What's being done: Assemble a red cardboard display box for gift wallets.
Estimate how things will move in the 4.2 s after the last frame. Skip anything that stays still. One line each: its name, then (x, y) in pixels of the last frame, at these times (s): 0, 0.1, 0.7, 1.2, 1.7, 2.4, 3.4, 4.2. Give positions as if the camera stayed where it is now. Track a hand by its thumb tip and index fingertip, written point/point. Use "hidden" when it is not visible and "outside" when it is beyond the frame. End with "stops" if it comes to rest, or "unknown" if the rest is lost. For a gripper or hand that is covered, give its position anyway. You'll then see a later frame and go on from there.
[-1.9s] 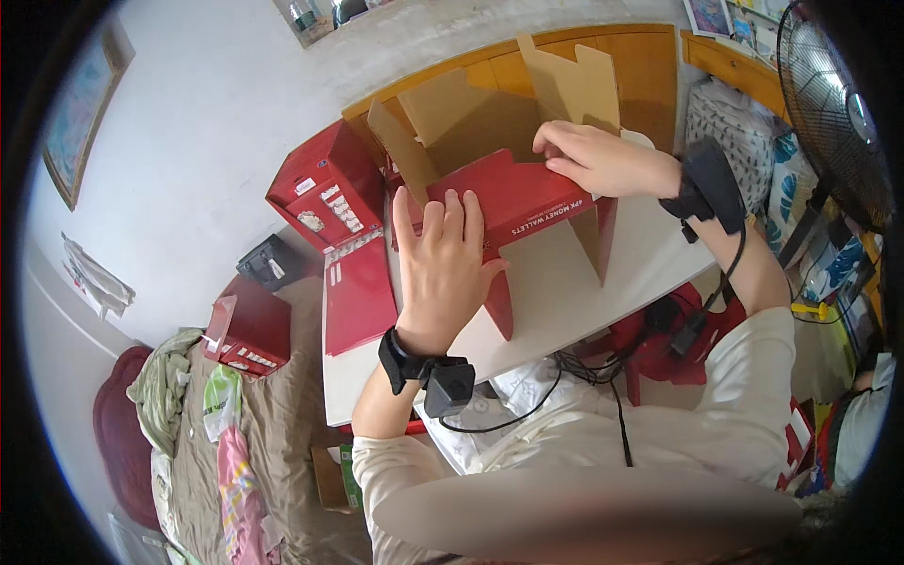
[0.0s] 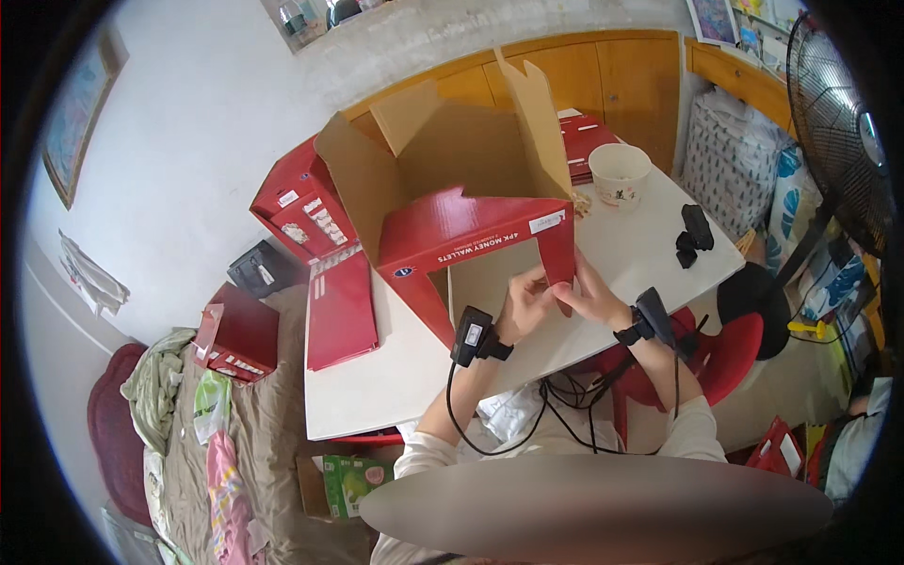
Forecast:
red cardboard display box: (463, 212) (463, 213) (457, 222) (457, 224) (425, 251) (436, 242) (449, 232) (446, 245)
left hand: (559, 287)/(565, 271) (560, 287)/(569, 273) (557, 298)/(564, 279) (558, 303)/(560, 278) (541, 318)/(541, 306) (399, 290)/(386, 261) (418, 289)/(404, 260) (421, 279)/(415, 263)
right hand: (557, 285)/(564, 225) (553, 287)/(559, 231) (550, 290)/(548, 252) (559, 279)/(567, 235) (445, 274)/(400, 241) (441, 254)/(417, 237) (419, 167)/(422, 151) (436, 213)/(428, 184)

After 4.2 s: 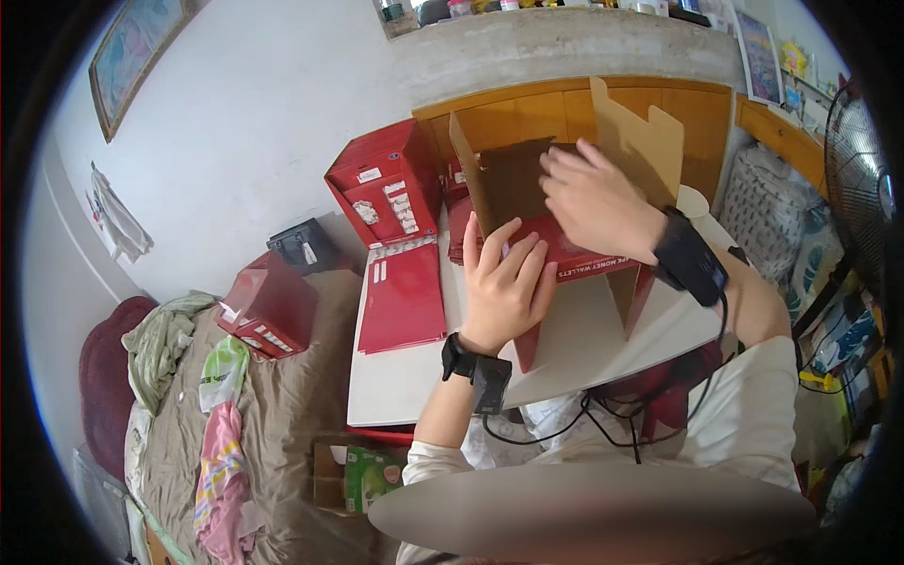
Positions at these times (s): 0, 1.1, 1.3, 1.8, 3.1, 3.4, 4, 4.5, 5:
red cardboard display box: (568, 237) (579, 240) (576, 248) (562, 247) (568, 255) (576, 257) (566, 252) (555, 253) (545, 256)
left hand: (545, 263)/(543, 247) (571, 187)/(540, 174) (557, 198)/(541, 203) (472, 201)/(451, 148) (480, 196)/(474, 185) (519, 240)/(523, 214) (519, 315)/(510, 251) (505, 315)/(478, 259) (493, 314)/(463, 248)
right hand: (559, 208)/(551, 182) (644, 179)/(641, 122) (627, 175)/(605, 129) (589, 225)/(564, 203) (617, 306)/(566, 243) (612, 300)/(562, 243) (610, 203)/(595, 172) (610, 196)/(592, 175) (606, 198)/(589, 178)

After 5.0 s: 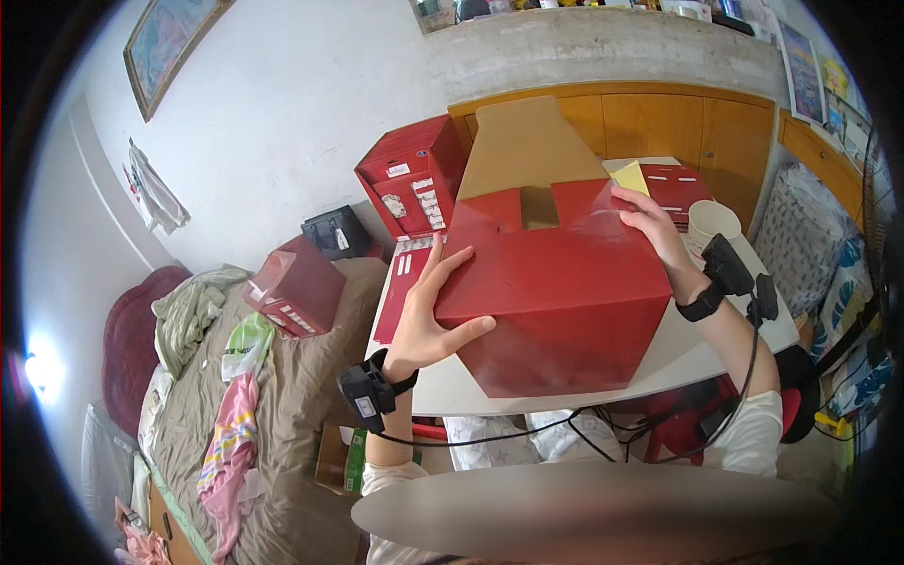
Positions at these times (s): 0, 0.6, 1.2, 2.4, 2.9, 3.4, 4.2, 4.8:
red cardboard display box: (554, 268) (546, 270) (552, 273) (550, 287) stops
left hand: (491, 323)/(470, 255) (560, 320)/(566, 252) (567, 320)/(571, 258) (513, 233)/(505, 174) (514, 224)/(514, 190) (512, 220)/(518, 188) (520, 240)/(506, 189) (513, 222)/(511, 179)
right hand: (626, 212)/(612, 190) (614, 217)/(593, 210) (531, 127)/(526, 109) (546, 187)/(527, 176) (557, 195)/(525, 186) (562, 202)/(526, 198) (558, 234)/(547, 177) (561, 223)/(536, 186)

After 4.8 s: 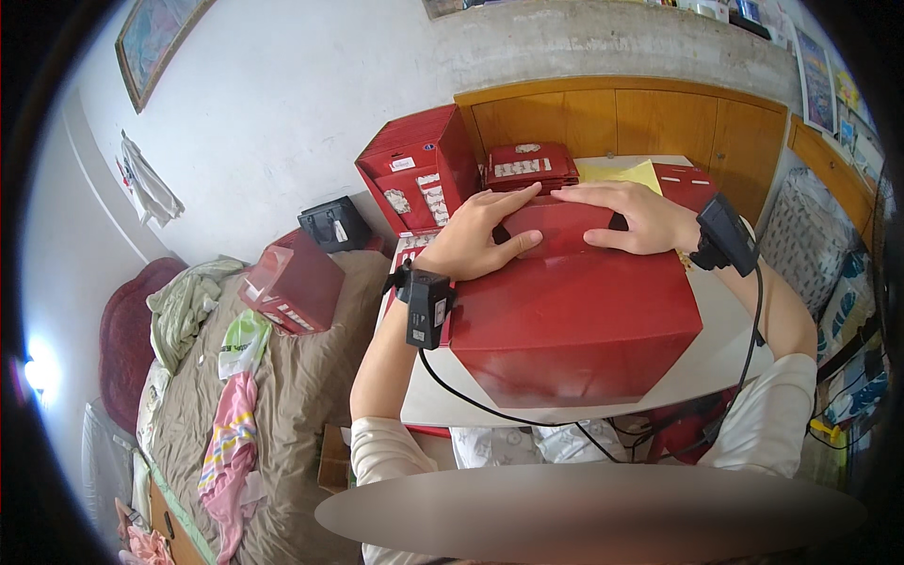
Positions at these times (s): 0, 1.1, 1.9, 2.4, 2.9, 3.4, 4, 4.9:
red cardboard display box: (568, 301) (571, 299) (567, 300) (569, 301) (574, 298) (583, 305) (602, 250) (393, 230)
left hand: (534, 235)/(533, 185) (537, 249)/(543, 208) (512, 261)/(524, 237) (444, 244)/(476, 217) (483, 323)/(517, 327) (470, 309)/(499, 298) (528, 211)/(538, 206) (435, 346)/(441, 325)
right hand: (587, 239)/(560, 195) (597, 247)/(562, 213) (611, 258)/(592, 240) (624, 286)/(589, 230) (630, 342)/(597, 239) (629, 343)/(600, 253) (676, 278)/(668, 193) (498, 279)/(502, 216)

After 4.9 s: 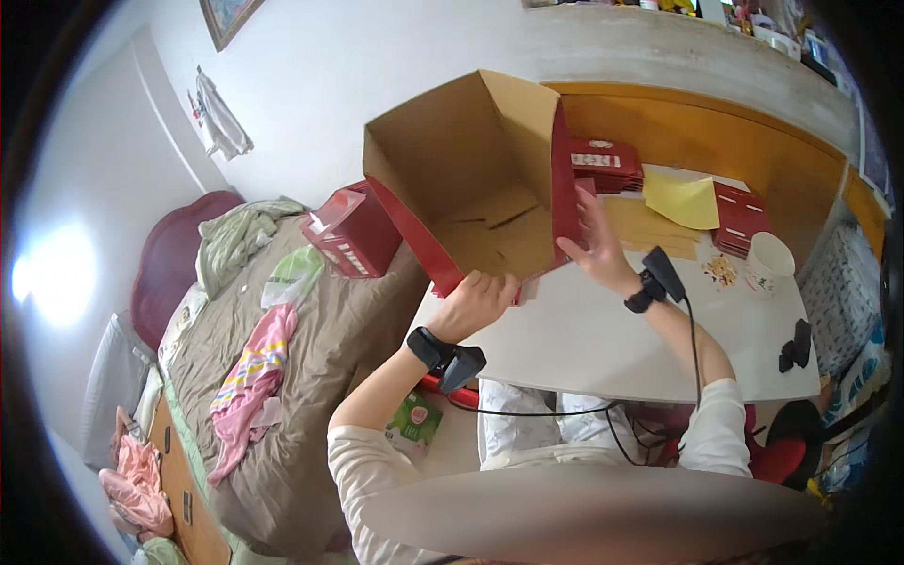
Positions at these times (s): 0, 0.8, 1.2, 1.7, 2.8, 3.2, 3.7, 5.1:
red cardboard display box: (473, 184) (470, 211) stops
red money wallet pack: (600, 155) (600, 155) (600, 155) (597, 158) (634, 263) (636, 245) (644, 276) (647, 289)
left hand: (491, 295)/(501, 276) (514, 294)/(517, 284) (601, 308)/(605, 294) (596, 307)/(600, 290) (560, 254)/(595, 264) (609, 300)/(602, 266) (648, 272)/(638, 228) (647, 279)/(640, 241)
right hand: (562, 242)/(574, 187) (585, 266)/(593, 227) (631, 190)/(633, 174) (604, 184)/(601, 171) (688, 265)/(684, 254) (662, 248)/(674, 221) (646, 257)/(648, 227) (646, 281)/(664, 244)

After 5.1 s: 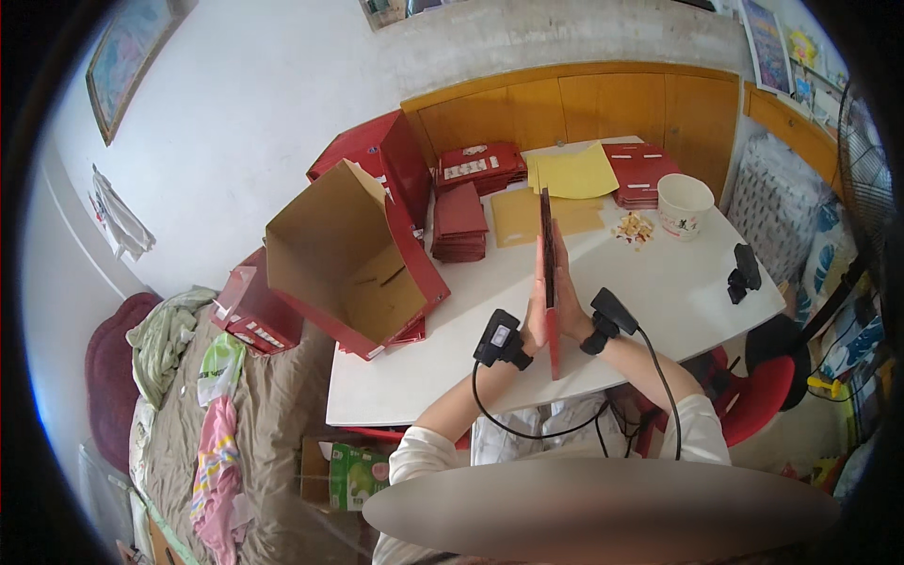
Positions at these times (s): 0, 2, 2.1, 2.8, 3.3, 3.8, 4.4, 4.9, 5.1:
red money wallet pack: (549, 280) (542, 266) (542, 265) (534, 265) (514, 261) (519, 263) stops
left hand: (549, 267)/(531, 229) (525, 266)/(507, 257) (527, 266)/(509, 258) (518, 268)/(501, 259) (479, 262)/(447, 241) (470, 272)/(444, 259) (465, 273)/(443, 255) stops
right hand: (549, 270)/(558, 224) (577, 242)/(574, 224) (575, 243)/(571, 226) (585, 198)/(580, 185) (585, 204)/(587, 183) (584, 211)/(588, 199) (592, 218)/(597, 208) stops

